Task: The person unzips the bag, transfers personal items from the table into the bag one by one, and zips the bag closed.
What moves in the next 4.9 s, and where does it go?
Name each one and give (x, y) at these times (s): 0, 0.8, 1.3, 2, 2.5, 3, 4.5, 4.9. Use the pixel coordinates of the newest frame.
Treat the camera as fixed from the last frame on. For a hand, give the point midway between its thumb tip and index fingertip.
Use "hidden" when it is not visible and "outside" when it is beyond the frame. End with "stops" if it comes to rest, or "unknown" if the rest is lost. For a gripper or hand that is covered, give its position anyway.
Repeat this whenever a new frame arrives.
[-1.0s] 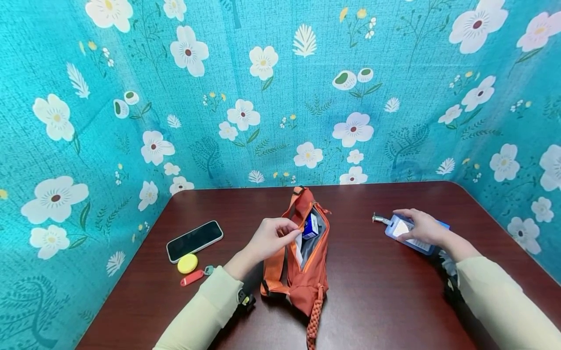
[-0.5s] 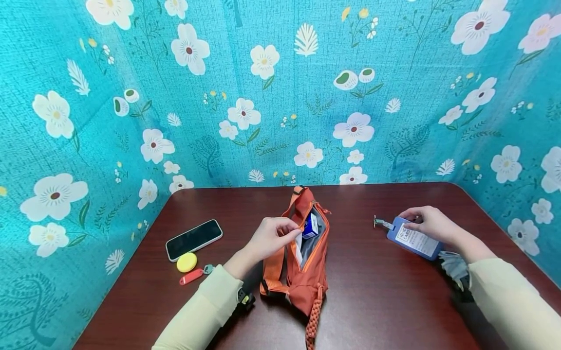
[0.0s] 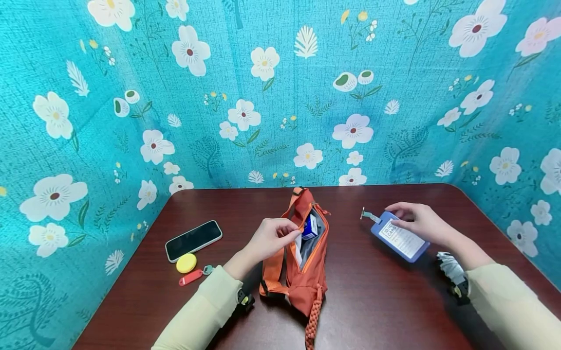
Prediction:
blue ID card holder: (401, 237) (374, 236) (359, 233) (344, 247) (329, 245) (318, 240) (307, 248) (305, 250)
right hand: (394, 218) (370, 212) (357, 209) (339, 221) (327, 220) (320, 215) (312, 225) (310, 230)

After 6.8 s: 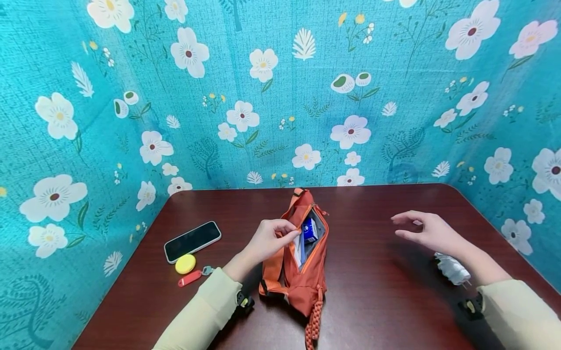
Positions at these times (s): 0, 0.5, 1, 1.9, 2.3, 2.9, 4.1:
pink and blue lighter: (426, 224) (426, 224) (426, 224) (426, 222) (426, 222) (422, 218) (375, 202)
right hand: (400, 228) (418, 221) (423, 216) (426, 221) (428, 223) (423, 217) (374, 203)

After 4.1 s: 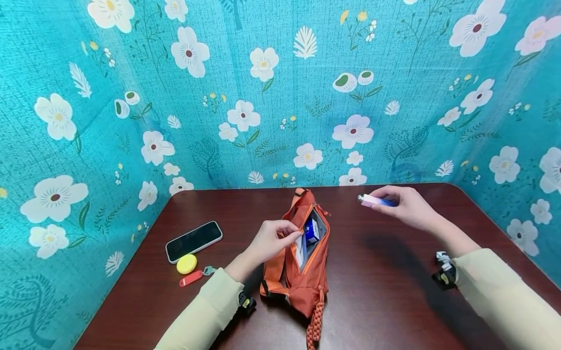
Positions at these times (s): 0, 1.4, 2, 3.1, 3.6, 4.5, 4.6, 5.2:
pink and blue lighter: (377, 202) (344, 225) (335, 230) (315, 235) (304, 248) stops
right hand: (376, 203) (345, 227) (334, 232) (316, 236) (324, 232) (321, 237) (324, 237) (362, 242)

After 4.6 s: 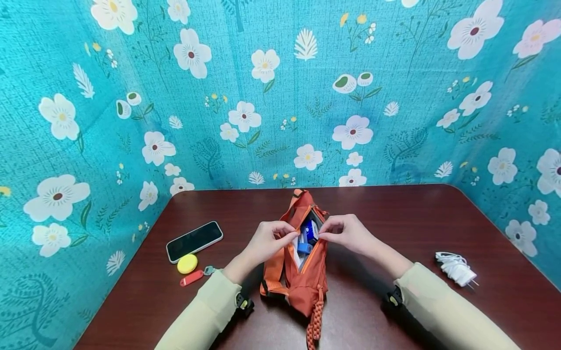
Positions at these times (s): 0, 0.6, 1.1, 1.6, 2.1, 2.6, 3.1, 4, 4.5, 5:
white charger with wrapped cable: (457, 269) (457, 269) (457, 269) (457, 269) (457, 269) (457, 269) (457, 268) (439, 252) (414, 240) (381, 231)
right hand: (324, 237) (361, 242) (391, 244) (422, 244) (451, 252) (455, 263) (454, 266) (437, 253) (411, 243) (379, 234)

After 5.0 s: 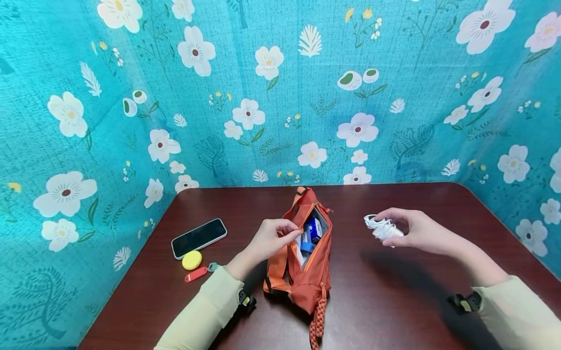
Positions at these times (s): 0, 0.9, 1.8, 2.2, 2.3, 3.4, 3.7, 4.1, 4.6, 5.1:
white charger with wrapped cable: (385, 229) (345, 219) (321, 229) (315, 229) (315, 230) (304, 239) (299, 245) stops
right hand: (383, 233) (343, 221) (317, 229) (312, 228) (313, 229) (315, 234) (319, 228) (328, 208) (320, 208) (321, 210)

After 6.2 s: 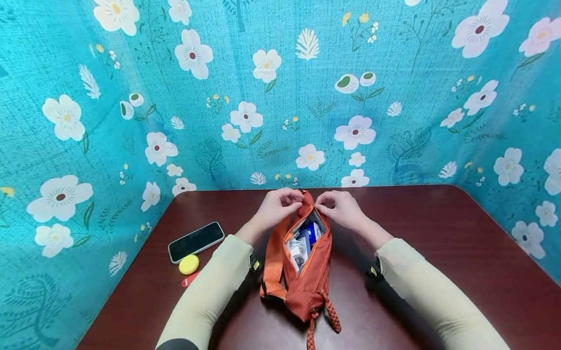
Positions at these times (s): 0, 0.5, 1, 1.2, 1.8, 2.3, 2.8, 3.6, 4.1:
right hand: (322, 207) (319, 208) (318, 208) (318, 209) (316, 226) (312, 246) (308, 271) (308, 280) (304, 284)

